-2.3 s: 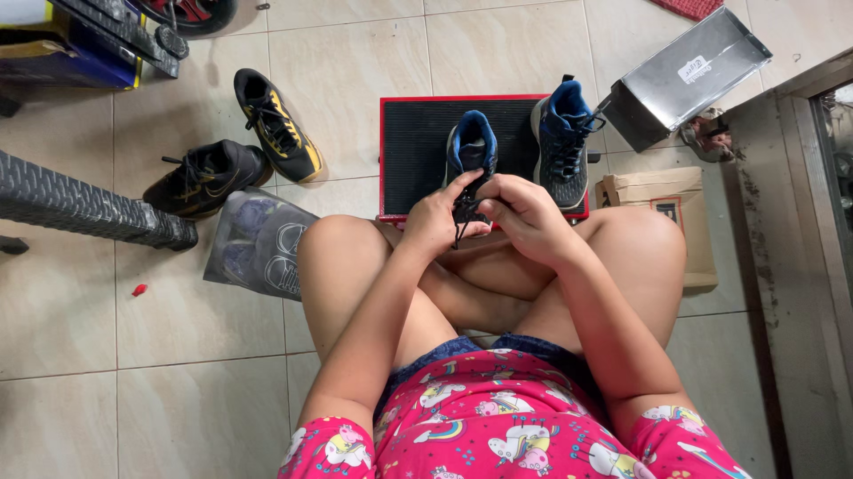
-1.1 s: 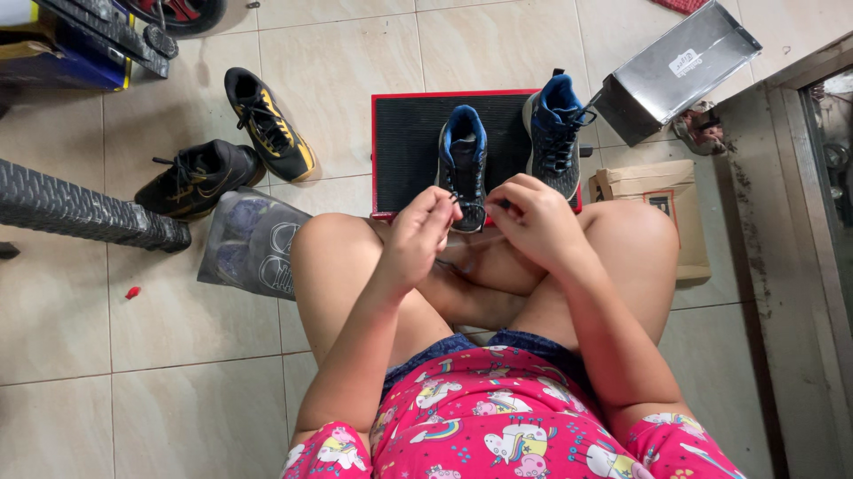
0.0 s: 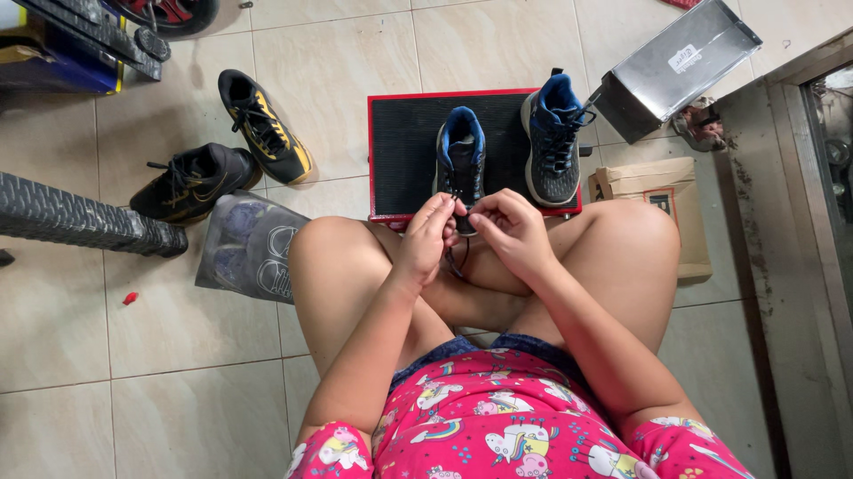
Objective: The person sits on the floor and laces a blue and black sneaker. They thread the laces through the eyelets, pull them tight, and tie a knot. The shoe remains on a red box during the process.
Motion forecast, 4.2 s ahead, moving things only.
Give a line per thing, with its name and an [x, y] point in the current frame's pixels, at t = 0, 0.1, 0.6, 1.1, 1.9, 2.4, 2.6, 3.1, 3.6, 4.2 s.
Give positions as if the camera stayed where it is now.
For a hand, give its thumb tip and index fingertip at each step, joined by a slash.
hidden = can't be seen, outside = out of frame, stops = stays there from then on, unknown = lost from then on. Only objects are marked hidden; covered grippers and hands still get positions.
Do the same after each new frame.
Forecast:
dark blue shoelace: [461, 217] [462, 215] [475, 220] [471, 221] [472, 199] [469, 195] [475, 198] [476, 194] stops
left hand: [453, 194]/[464, 207] [454, 200]/[467, 204] [473, 228]/[478, 213] [447, 211]/[448, 210] [471, 194]/[467, 190] [472, 197]/[467, 192] [476, 200]/[473, 197] [477, 194]/[475, 187] stops
right hand: [471, 216]/[473, 210] [463, 225]/[469, 211] [492, 212]/[499, 211] [502, 204]/[497, 202] [485, 207]/[486, 207] [482, 208]/[485, 205] [482, 206]/[486, 207] [482, 205]/[484, 207] [485, 200]/[487, 202] [487, 200]/[489, 202]

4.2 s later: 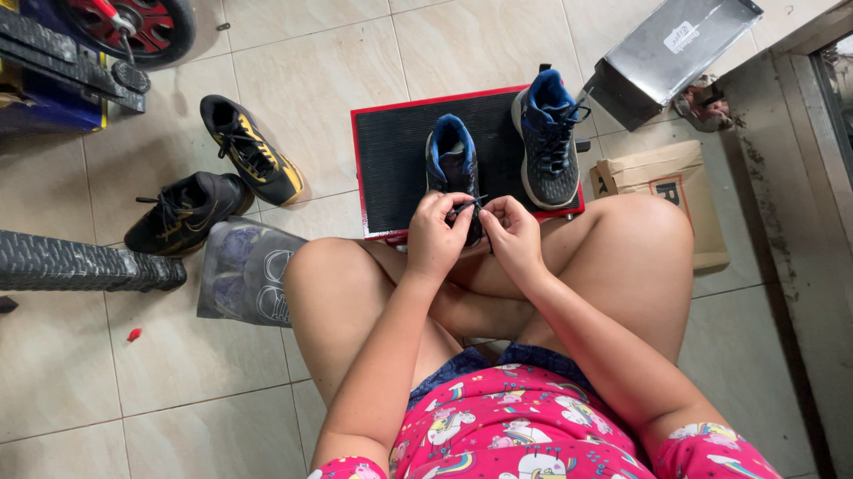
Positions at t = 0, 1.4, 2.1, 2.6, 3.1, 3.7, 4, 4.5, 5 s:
dark blue shoelace: [472, 205] [465, 198] [479, 212] [467, 216] [467, 200] [463, 199] [463, 200] [477, 195] [450, 208]
left hand: [471, 207]/[469, 199] [469, 201]/[461, 194] [455, 208]/[462, 191] [459, 217]/[459, 192] [461, 222]/[457, 214] [461, 226]/[455, 220] [461, 227]/[456, 220] [462, 227]/[456, 223] [425, 208]/[433, 216]
right hand: [481, 212]/[483, 214] [474, 210]/[479, 199] [547, 209]/[545, 200] [481, 230]/[479, 228] [522, 188]/[519, 185] [484, 199]/[484, 192] [480, 197]/[482, 190] [531, 170]/[533, 166] [478, 203]/[480, 191]

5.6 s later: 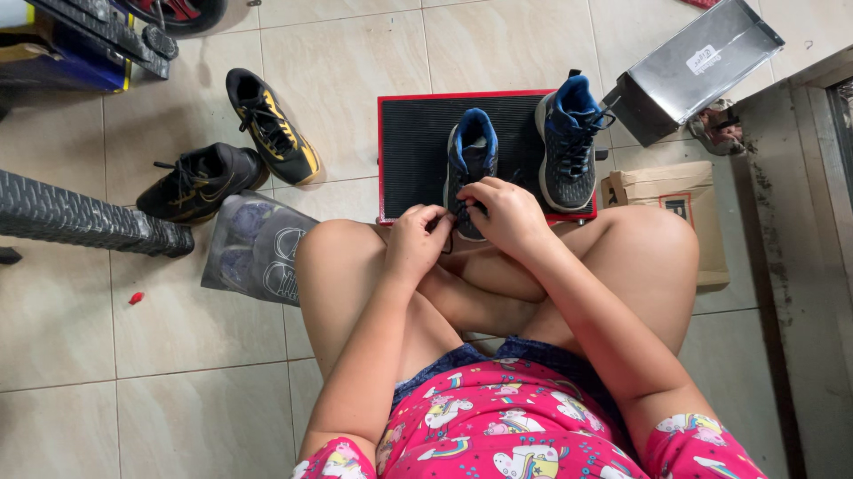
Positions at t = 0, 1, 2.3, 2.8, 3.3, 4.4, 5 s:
dark blue shoelace: [454, 213] [459, 210] [457, 208] [460, 202] stops
left hand: [451, 215]/[448, 212] [451, 217]/[451, 215] [457, 214]/[451, 211] [455, 204]/[454, 204] [459, 205]/[454, 207] [461, 205]/[452, 192] [466, 210]/[454, 191]
right hand: [472, 210]/[463, 196] [466, 202]/[463, 191] [467, 201]/[463, 191] [467, 201]/[465, 189] [467, 201]/[464, 187] [472, 197]/[468, 192] [505, 179]/[503, 173]

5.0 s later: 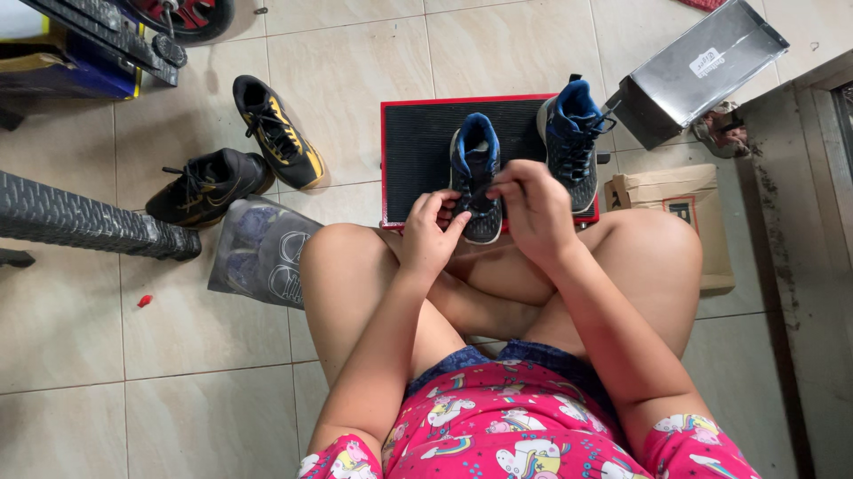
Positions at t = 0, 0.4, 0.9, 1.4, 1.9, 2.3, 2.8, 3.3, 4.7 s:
dark blue shoelace: [469, 202] [467, 214] [441, 221] [469, 205] [464, 205] [466, 202] [467, 201] [480, 213] [470, 227]
left hand: [469, 212]/[457, 193] [466, 199]/[470, 199] [402, 224]/[414, 234] [460, 208]/[450, 204] [417, 190]/[427, 197] [428, 190]/[437, 192] [434, 185]/[442, 185] [470, 217]/[480, 231] [424, 183]/[433, 181]
right hand: [507, 181]/[506, 176] [496, 203]/[496, 185] [490, 209]/[494, 187] [496, 201]/[499, 188] [512, 187]/[514, 181] [503, 191]/[508, 185] [505, 194]/[511, 195] [534, 207]/[516, 206] [520, 285]/[529, 294]

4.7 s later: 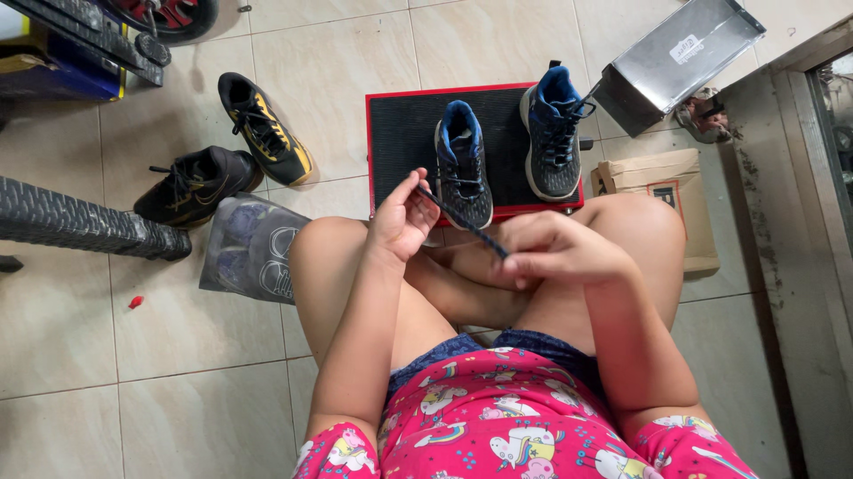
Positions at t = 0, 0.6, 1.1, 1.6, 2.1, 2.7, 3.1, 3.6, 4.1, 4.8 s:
dark blue shoelace: [457, 217] [465, 223] [465, 196] [467, 193] [470, 195] [470, 195] [471, 195] [494, 249] [470, 260] [468, 205]
left hand: [411, 175]/[420, 173] [457, 213]/[469, 199] [421, 251]/[431, 237] [444, 237]/[447, 224] [455, 184]/[448, 191] [441, 180]/[447, 194] [446, 180]/[450, 195] [503, 268]/[501, 275] [456, 291]/[439, 308] [453, 185]/[457, 172]
right hand: [507, 272]/[516, 281] [529, 265]/[533, 262] [624, 167]/[593, 185] [565, 210]/[540, 207] [473, 208]/[488, 188] [478, 220]/[489, 181] [482, 209]/[495, 188] [530, 239]/[538, 250] [599, 138]/[587, 154] [475, 191]/[474, 181]

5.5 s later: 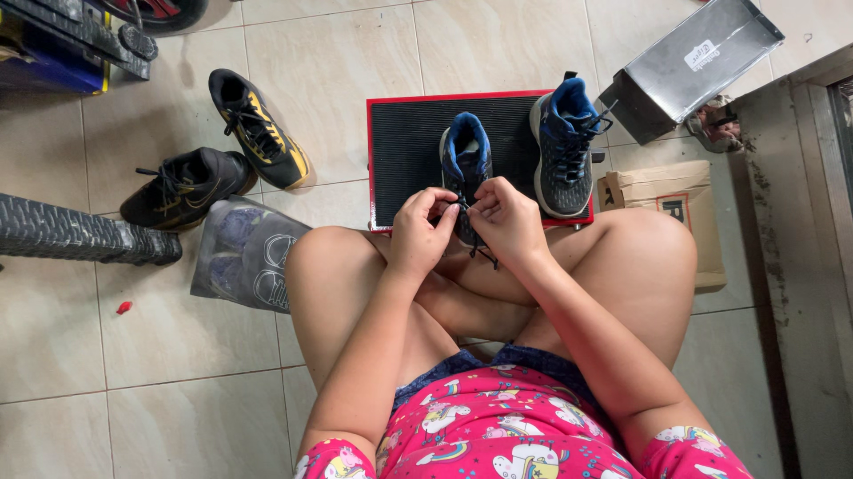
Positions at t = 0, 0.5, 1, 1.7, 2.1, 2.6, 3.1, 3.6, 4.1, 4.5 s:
dark blue shoelace: [469, 220] [469, 225] [468, 225] [459, 224] [443, 218] [459, 214] [418, 202] [366, 217] [433, 192] [442, 196]
left hand: [456, 205]/[453, 197] [453, 197]/[453, 195] [453, 199]/[451, 198] [432, 199]/[432, 200] [413, 225]/[412, 223] [454, 196]/[446, 199] [338, 187]/[351, 199] [441, 207]/[433, 187] [408, 176]/[403, 177] [419, 192]/[412, 185]
right hand: [470, 210]/[479, 197] [466, 204]/[476, 196] [464, 206]/[474, 198] [488, 198]/[473, 181] [488, 202]/[471, 186] [489, 239]/[477, 194] [485, 241]/[477, 191] [484, 242]/[473, 195] [484, 242]/[473, 197] [482, 237]/[476, 202]

